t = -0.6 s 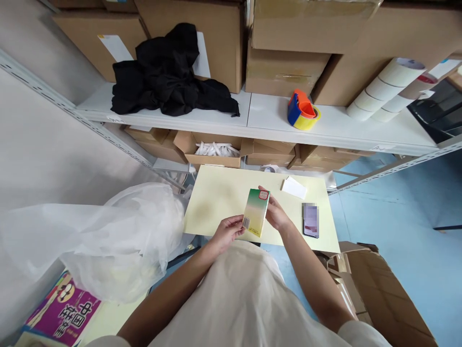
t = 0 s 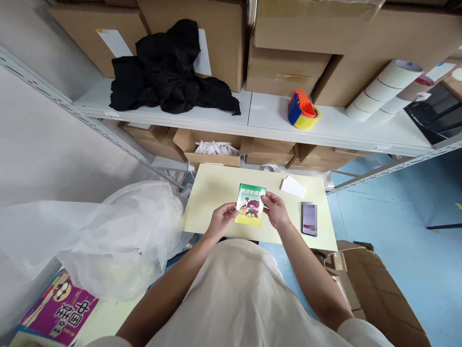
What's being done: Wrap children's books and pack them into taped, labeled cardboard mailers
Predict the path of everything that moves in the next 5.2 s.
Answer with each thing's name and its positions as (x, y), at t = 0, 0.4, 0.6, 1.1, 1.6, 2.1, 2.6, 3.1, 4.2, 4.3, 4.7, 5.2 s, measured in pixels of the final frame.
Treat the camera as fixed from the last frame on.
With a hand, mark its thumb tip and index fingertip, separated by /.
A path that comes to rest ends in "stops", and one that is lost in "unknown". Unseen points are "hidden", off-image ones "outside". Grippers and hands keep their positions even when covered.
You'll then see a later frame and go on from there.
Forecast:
small green and yellow children's book: (250, 204) (241, 202) (239, 202) (223, 190) (208, 178) (206, 175) stops
orange and blue tape dispenser: (303, 110) (303, 110) (303, 110) (303, 110) (303, 110) (303, 110) (303, 110) (307, 119) (283, 211) (284, 211) (280, 209) (280, 209)
left hand: (238, 211)/(239, 207) (229, 210)/(230, 205) (229, 209)/(227, 202) (211, 198)/(213, 188) (197, 184)/(201, 177) (202, 180)/(205, 175) (279, 136)/(276, 129) (309, 128)/(299, 118) (285, 226)/(278, 212) (284, 227)/(276, 213) (260, 234)/(258, 226) (46, 257)/outside
right hand: (262, 196)/(261, 195) (253, 209)/(252, 202) (251, 207)/(250, 202) (226, 188)/(228, 188) (213, 180)/(211, 178) (217, 180)/(218, 176) (313, 120)/(322, 114) unknown

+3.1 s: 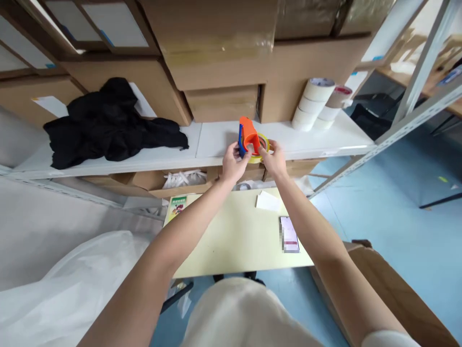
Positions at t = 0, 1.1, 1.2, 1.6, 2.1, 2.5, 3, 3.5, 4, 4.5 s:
orange and blue tape dispenser: (250, 141) (260, 232) (261, 232) (256, 231) stops
white foam wrapping sheet: outside outside outside outside outside outside outside (144, 250) (200, 250) (203, 248)
left hand: (248, 152)/(239, 143) (261, 250)/(254, 234) (260, 251)/(253, 236) (233, 268)/(232, 258) outside outside outside (83, 261)/(93, 240) (171, 237)/(176, 234) (182, 248)/(184, 234)

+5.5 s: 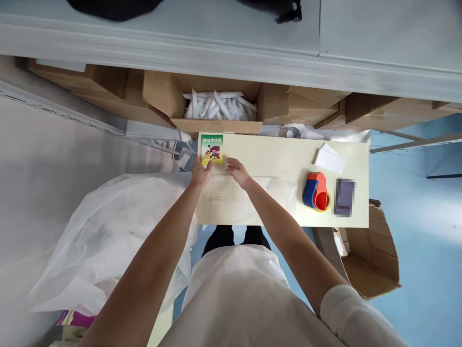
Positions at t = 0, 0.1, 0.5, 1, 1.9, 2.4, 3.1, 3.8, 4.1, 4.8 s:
small green and yellow children's book: (212, 149) (210, 148) (232, 165) (278, 204) (278, 201) (291, 199) (274, 195) (274, 198) (261, 197) (245, 190)
white foam wrapping sheet: (253, 200) (253, 200) (253, 200) (253, 200) (254, 200) (270, 195) (267, 192) (270, 193) (262, 194) (245, 187)
left hand: (211, 162)/(200, 153) (211, 162)/(204, 153) (226, 177)/(226, 173) (270, 216)/(269, 205) (274, 226)/(275, 208) (291, 212)/(285, 200) (272, 204)/(263, 192) (275, 202)/(275, 206) unknown
right hand: (226, 171)/(226, 158) (222, 168)/(225, 155) (243, 172)/(244, 169) (286, 211)/(285, 208) (283, 209)/(288, 200) (295, 208)/(298, 208) (269, 208)/(266, 203) (269, 207)/(272, 204) (265, 210)/(268, 201) (254, 204)/(254, 192)

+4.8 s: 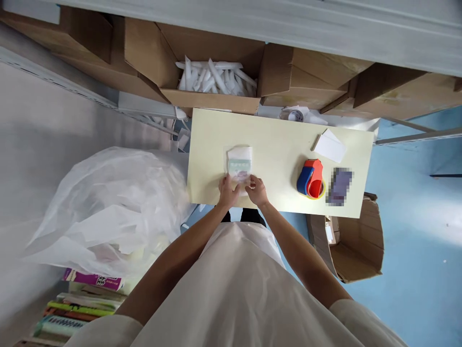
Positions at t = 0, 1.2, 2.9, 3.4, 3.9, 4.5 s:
small green and yellow children's book: (239, 173) (208, 134) stops
white foam wrapping sheet: (239, 170) (208, 131) stops
left hand: (239, 185)/(232, 175) (223, 186)/(224, 175) unknown
right hand: (247, 188)/(248, 176) (244, 188)/(245, 180) outside outside outside (228, 325)/(225, 313)

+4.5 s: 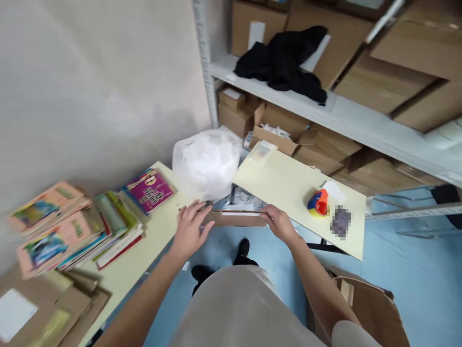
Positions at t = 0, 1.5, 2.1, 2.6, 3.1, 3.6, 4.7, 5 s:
brown cardboard mailer box with white label: (235, 218) (310, 155) (321, 160) (318, 160) (316, 156) (315, 160) (317, 162) (319, 163)
left hand: (210, 220)/(211, 208) (290, 162)/(287, 164) (282, 166)/(289, 152) (292, 173)/(291, 169) (291, 172)/(291, 169) (284, 167)/(283, 164) (288, 172)/(291, 160) (294, 183)/(297, 164)
right hand: (263, 214)/(258, 214) (320, 181)/(318, 186) (329, 182)/(328, 182) (328, 182)/(327, 180) (323, 176)/(322, 178) (312, 186)/(308, 184) (315, 180)/(316, 171) (323, 186)/(325, 179)

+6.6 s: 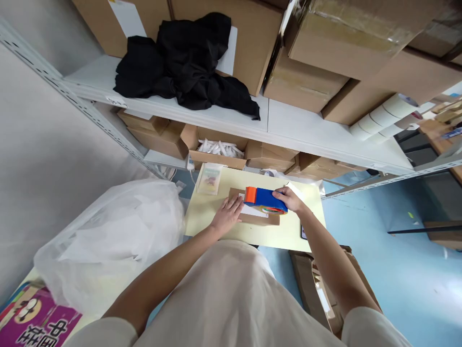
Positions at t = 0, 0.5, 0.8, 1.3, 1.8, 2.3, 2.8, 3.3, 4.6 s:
orange and blue tape dispenser: (266, 200) (273, 201) (272, 203) (266, 206) (264, 209) (266, 209) (269, 211) (297, 210) (301, 223)
brown cardboard mailer box with white label: (253, 211) (258, 219) (258, 219) (258, 219) (258, 219) (260, 224) (277, 225) (288, 206) (283, 200)
left hand: (239, 220)/(246, 204) (246, 199)/(245, 190) (252, 197)/(253, 202) (221, 202)/(216, 208) (224, 218)/(223, 225) (231, 220)/(226, 211) (245, 230)/(247, 199) (236, 222)/(240, 191) (271, 225)/(275, 205)
right hand: (273, 194)/(278, 202) (279, 196)/(282, 204) (279, 197)/(283, 206) (271, 202)/(282, 207) (269, 204)/(281, 208) (270, 205)/(282, 210) (272, 205)/(285, 210) (303, 208)/(310, 213) (301, 220)/(308, 227)

